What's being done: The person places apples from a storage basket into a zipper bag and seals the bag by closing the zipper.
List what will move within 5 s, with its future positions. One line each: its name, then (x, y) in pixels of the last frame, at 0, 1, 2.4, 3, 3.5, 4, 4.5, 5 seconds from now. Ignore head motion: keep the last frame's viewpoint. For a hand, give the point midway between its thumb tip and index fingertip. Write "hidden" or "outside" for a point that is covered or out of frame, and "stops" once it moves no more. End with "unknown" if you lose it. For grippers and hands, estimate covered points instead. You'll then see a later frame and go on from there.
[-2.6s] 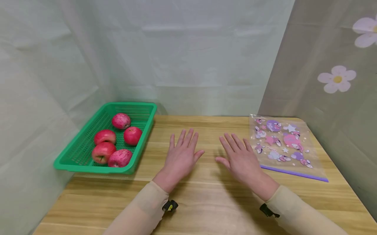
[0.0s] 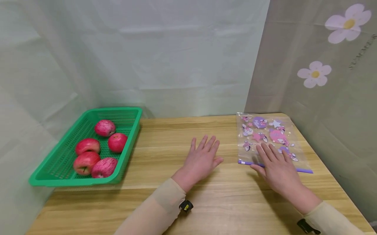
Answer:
clear cartoon-printed zipper bag: (270, 141) (270, 141) (270, 141) (266, 141) (260, 141) (252, 142) (244, 142) (237, 144)
right hand: (249, 157) (259, 161) (256, 167) (254, 168) (248, 169) unknown

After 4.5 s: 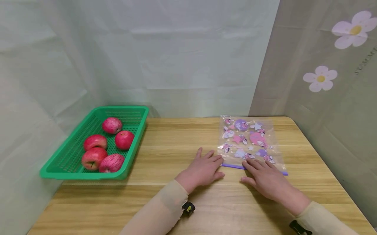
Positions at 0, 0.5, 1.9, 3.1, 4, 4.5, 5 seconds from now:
clear cartoon-printed zipper bag: (249, 143) (242, 144) (229, 144) (229, 146) (230, 147) (238, 151) (236, 150)
left hand: (218, 167) (209, 164) (192, 161) (191, 160) (192, 155) (191, 147) (188, 146)
right hand: (236, 170) (226, 172) (213, 169) (220, 170) (219, 171) (213, 165) (209, 157)

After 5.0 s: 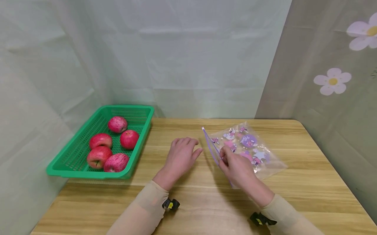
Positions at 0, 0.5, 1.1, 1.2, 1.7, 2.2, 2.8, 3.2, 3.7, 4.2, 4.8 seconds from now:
clear cartoon-printed zipper bag: (242, 153) (238, 149) (236, 148) (236, 148) (235, 147) (224, 147) (224, 149) (225, 148) (226, 145) (228, 151) (228, 143)
left hand: (193, 147) (196, 144) (199, 140) (199, 140) (197, 143) (193, 141) (191, 140) (189, 140) (185, 140) stops
right hand: (214, 159) (211, 156) (210, 152) (209, 152) (206, 150) (203, 151) (211, 152) (219, 146) (224, 140) (225, 130) (233, 124)

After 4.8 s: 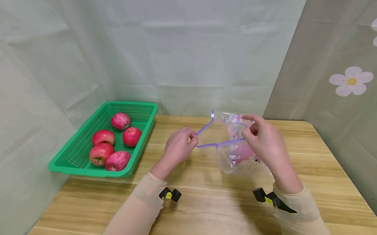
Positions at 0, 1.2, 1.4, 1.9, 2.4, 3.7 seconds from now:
clear cartoon-printed zipper bag: (233, 144) (233, 160) stops
left hand: (188, 141) (191, 142) (191, 142) (190, 143) (189, 143) (178, 127)
right hand: (239, 125) (224, 140) (225, 143) (227, 142) (226, 138) (225, 140)

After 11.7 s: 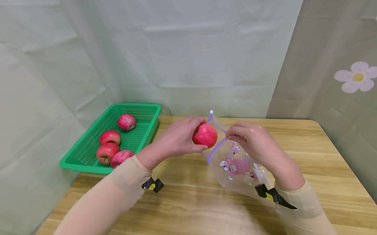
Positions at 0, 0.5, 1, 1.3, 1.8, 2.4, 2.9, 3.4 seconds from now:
clear cartoon-printed zipper bag: (236, 161) (235, 160) (237, 156) (238, 155) (238, 162) (240, 153) (240, 157) (248, 155)
red apple: (205, 135) (207, 140) (208, 143) (208, 143) (223, 159) (253, 167) (251, 167) (260, 166)
left hand: (200, 135) (202, 141) (204, 144) (204, 144) (204, 143) (198, 148) (199, 153) (210, 153)
right hand: (222, 139) (221, 138) (221, 137) (221, 136) (221, 135) (233, 124) (227, 130) (236, 128)

